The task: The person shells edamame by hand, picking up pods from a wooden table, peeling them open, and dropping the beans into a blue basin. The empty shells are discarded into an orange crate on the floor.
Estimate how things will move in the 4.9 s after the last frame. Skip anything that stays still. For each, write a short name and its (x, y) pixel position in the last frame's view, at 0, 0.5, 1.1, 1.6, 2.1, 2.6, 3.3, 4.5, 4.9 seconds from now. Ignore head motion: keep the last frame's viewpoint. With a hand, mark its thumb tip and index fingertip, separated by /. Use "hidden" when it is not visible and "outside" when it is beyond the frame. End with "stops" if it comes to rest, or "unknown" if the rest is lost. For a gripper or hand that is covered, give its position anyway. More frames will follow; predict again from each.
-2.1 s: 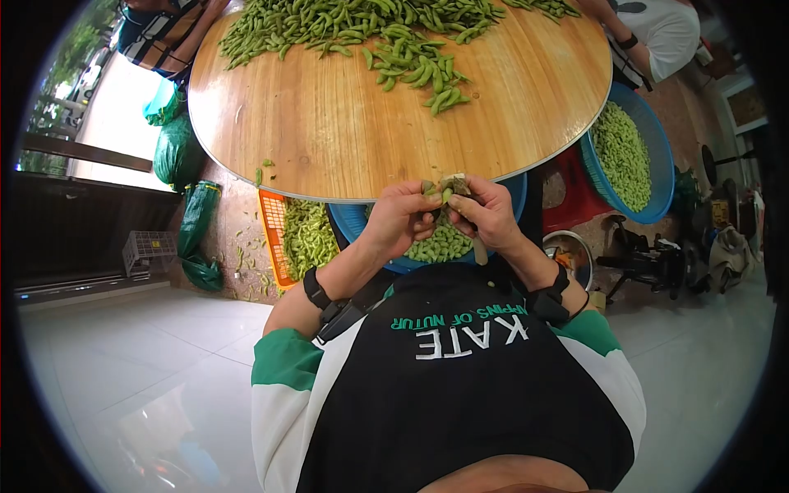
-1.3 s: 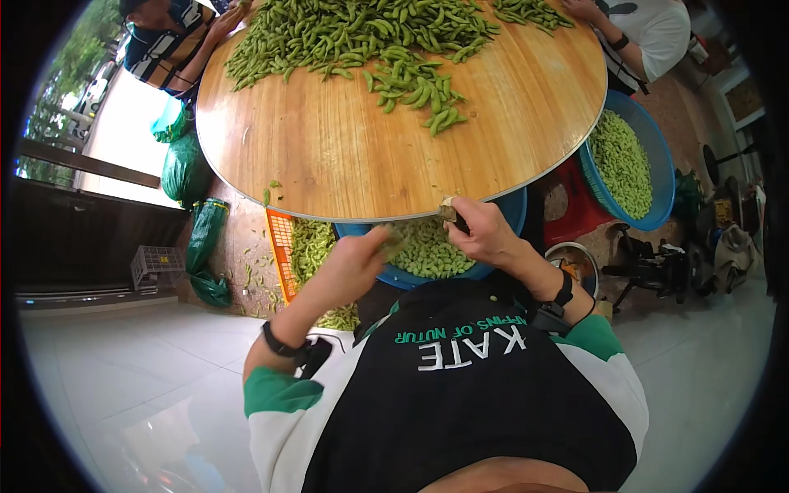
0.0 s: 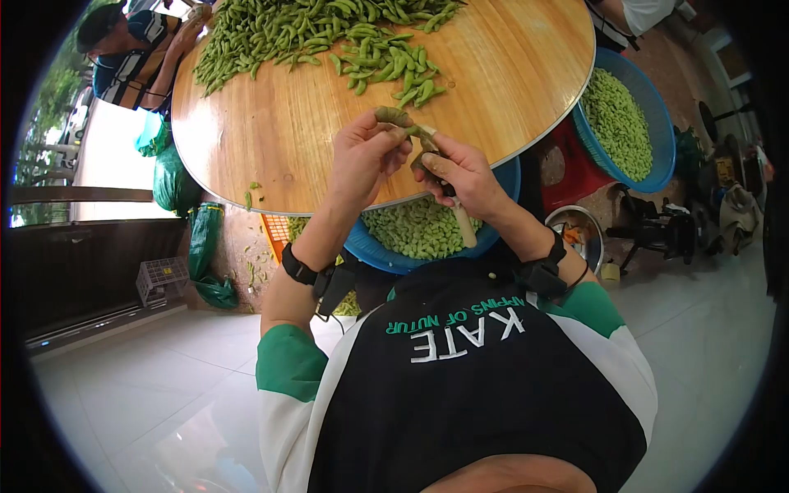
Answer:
small knife with cream handle: (455, 203) (449, 210) (450, 215) (459, 218) (464, 229) (463, 231) (463, 206) (458, 212) (468, 226)
green edamame pod: (412, 131) (404, 144) (408, 151) (414, 166) (429, 191) (419, 194) hidden hidden hidden
left hand: (400, 127)/(403, 122) (398, 152)/(402, 151) (405, 166)/(404, 161) (402, 168)/(407, 166) (419, 193)/(426, 190) (418, 206)/(411, 204) (380, 89)/(375, 86) (403, 156)/(405, 151) (411, 167)/(405, 158)
right hand: (429, 158)/(410, 146) (426, 163)/(406, 152) (427, 176)/(406, 153) (435, 190)/(414, 162) (442, 191)/(427, 182) (426, 208)/(426, 201) (439, 211)/(427, 198) (436, 171)/(418, 158) (444, 173)/(418, 159)

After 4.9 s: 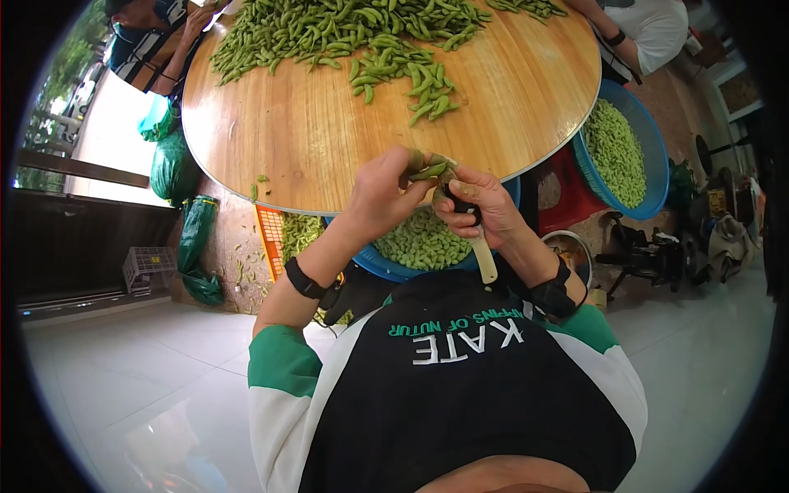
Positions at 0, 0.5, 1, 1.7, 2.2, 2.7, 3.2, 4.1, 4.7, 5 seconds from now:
small knife with cream handle: (475, 234) (477, 236) (490, 241) (484, 206) (480, 200) (474, 219) (472, 224) (474, 231) (455, 209) (454, 219)
green edamame pod: (429, 171) (438, 173) (445, 186) hidden hidden hidden hidden hidden hidden hidden
green edamame pod: hidden hidden hidden hidden (371, 76) (437, 150) (436, 157) (434, 170) (430, 198) (379, 255)
left hand: (427, 174)/(422, 164) (430, 177)/(434, 180) (427, 195)/(444, 185) (333, 196)/(330, 189) (374, 85)/(371, 76) (425, 163)/(428, 160) (422, 166)/(424, 163) (422, 171)/(432, 177) (429, 216)/(428, 212) (371, 259)/(366, 252)
right hand: (457, 182)/(433, 167) (450, 201)/(434, 181) (462, 206)/(445, 182) (468, 166)/(454, 147) (469, 156)/(453, 137) (460, 168)/(436, 150) (456, 175)/(435, 163) (455, 185)/(435, 170) (444, 203)/(443, 179) (440, 220)/(436, 206)

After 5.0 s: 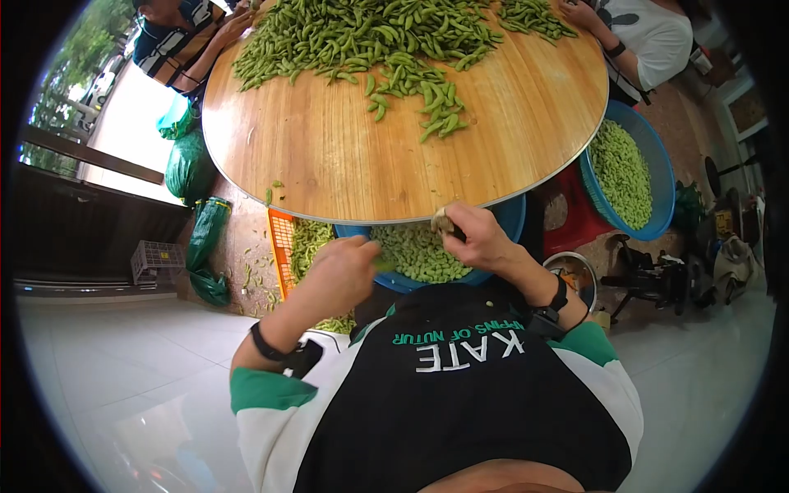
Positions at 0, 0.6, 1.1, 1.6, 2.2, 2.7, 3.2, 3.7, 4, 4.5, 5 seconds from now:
small knife with cream handle: (457, 232) (474, 223) (463, 221) (463, 217) (467, 228) (469, 237) (464, 237) (458, 213) (455, 228) (466, 227) (461, 240)
green edamame pod: hidden hidden (427, 147) (437, 142) (438, 158) (443, 170) (434, 167) (436, 206) (425, 238) hidden hidden
green edamame pod: hidden hidden hidden hidden hidden hidden hidden (414, 168) (414, 168) (420, 168) (425, 183)
left hand: (376, 265)/(372, 259) (378, 105)/(365, 102) (419, 160)/(420, 156) (422, 156)/(425, 152) (423, 173)/(423, 173) (424, 178)/(433, 174) (422, 176)/(426, 186) (433, 216)/(423, 222) (408, 249)/(404, 247) (423, 183)/(414, 170) (417, 192)/(416, 185)
right hand: (444, 232)/(440, 219) (452, 227)/(449, 211) (450, 171)/(432, 164) (454, 163)/(435, 152) (457, 173)/(436, 160) (466, 179)/(441, 177) (454, 181)/(434, 172) (447, 211)/(447, 188) (446, 225)/(441, 212) (444, 229)/(444, 212) (439, 206)/(423, 193)

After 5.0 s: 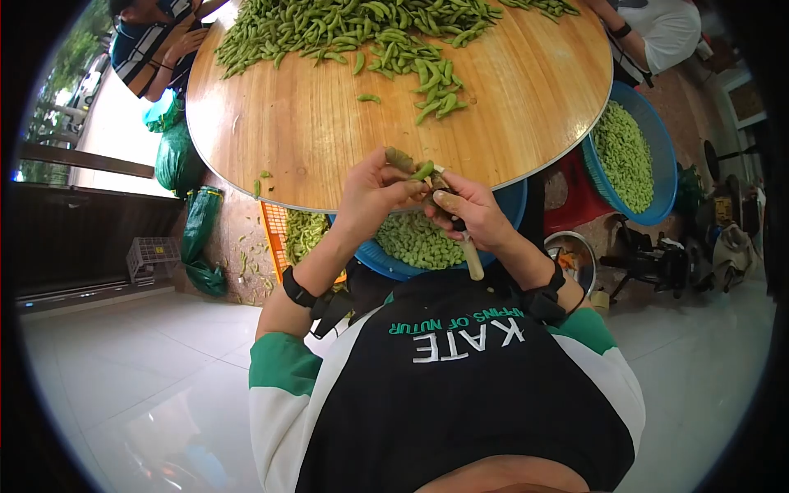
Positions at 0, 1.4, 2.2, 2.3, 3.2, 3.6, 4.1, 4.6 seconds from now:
small knife with cream handle: (462, 232) (468, 242) (459, 200) (457, 203) (474, 215) (461, 197) (473, 212) (469, 222)
green edamame pod: (423, 171) (429, 170) (431, 185) (431, 188) (417, 210) hidden hidden hidden
green edamame pod: (369, 97) (369, 97) (369, 97) (369, 97) (369, 97) (369, 97) (378, 94) (439, 166)
left hand: (415, 180)/(414, 173) (419, 180)/(418, 171) (426, 196)/(429, 192) (425, 202)/(428, 197) (403, 221)/(415, 218) (347, 171)/(342, 166) (374, 101)/(375, 92) (432, 172)/(430, 169)
right hand: (439, 195)/(421, 181) (450, 183)/(429, 171) (440, 196)/(445, 170) (440, 199)/(445, 175) (442, 204)/(448, 194) (438, 203)/(437, 199) (448, 175)/(434, 160) (446, 182)/(436, 176)

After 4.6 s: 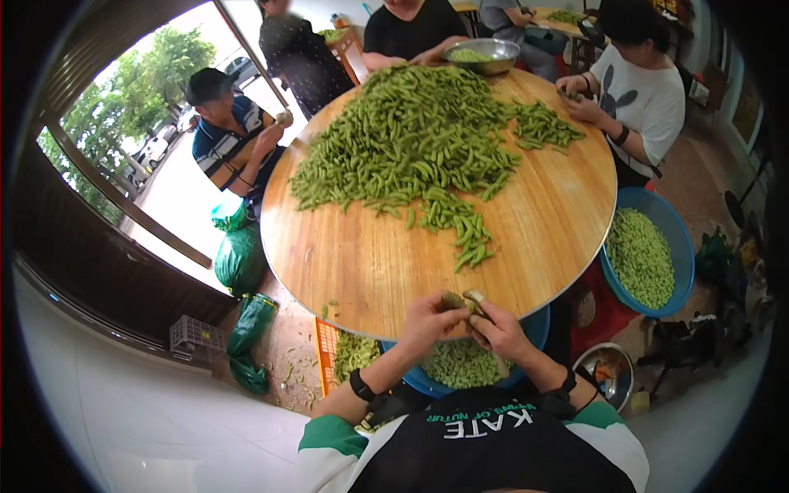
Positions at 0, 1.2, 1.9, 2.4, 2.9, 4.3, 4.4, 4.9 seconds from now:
green edamame pod: (469, 306) (459, 321) hidden hidden hidden hidden hidden hidden
green edamame pod: hidden hidden hidden (453, 260) (466, 293) (472, 298) stops
left hand: (463, 310)/(463, 308) (455, 317)/(456, 321) (410, 345)/(404, 342) (449, 268)/(447, 264) (460, 297)/(462, 300) (464, 311)/(467, 299) (465, 309)/(467, 299) (466, 309)/(468, 309)
right hand: (473, 317)/(466, 313) (468, 338)/(460, 316) (486, 320)/(480, 310) (492, 304)/(484, 291) (481, 308)/(466, 302) (492, 306)/(475, 303) (489, 310)/(473, 302) (487, 317)/(471, 315)

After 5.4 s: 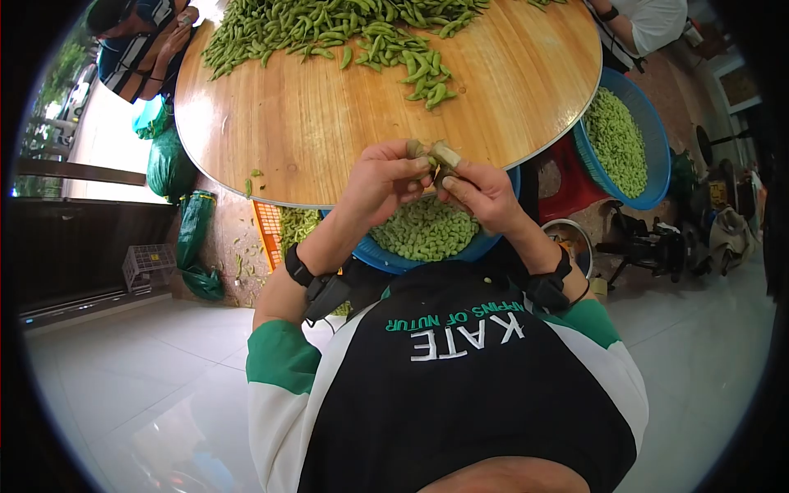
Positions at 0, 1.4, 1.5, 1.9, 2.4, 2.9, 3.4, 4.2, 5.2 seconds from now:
small knife with cream handle: (470, 203) (484, 186) (481, 189) (475, 197) (477, 204) (476, 189) (493, 192) (481, 193) (472, 205)
green edamame pod: hidden (450, 111) (452, 121) (438, 132) (438, 156) (445, 169) hidden hidden hidden
green edamame pod: hidden hidden hidden hidden hidden hidden hidden (451, 117) (434, 131)
left hand: (424, 159)/(428, 163) (437, 119)/(435, 113) (441, 127)/(441, 124) (429, 139)/(432, 136) (426, 147)/(430, 149) (431, 168)/(433, 173) (337, 218)/(335, 213) (438, 126)/(433, 114) (423, 140)/(429, 133)
right hand: (447, 185)/(430, 161) (478, 133)/(458, 116) (473, 138)/(450, 121) (461, 150)/(438, 129) (454, 176)/(439, 147) (448, 184)/(443, 161) (480, 156)/(467, 142) (472, 136)/(453, 127) (461, 145)/(440, 142)

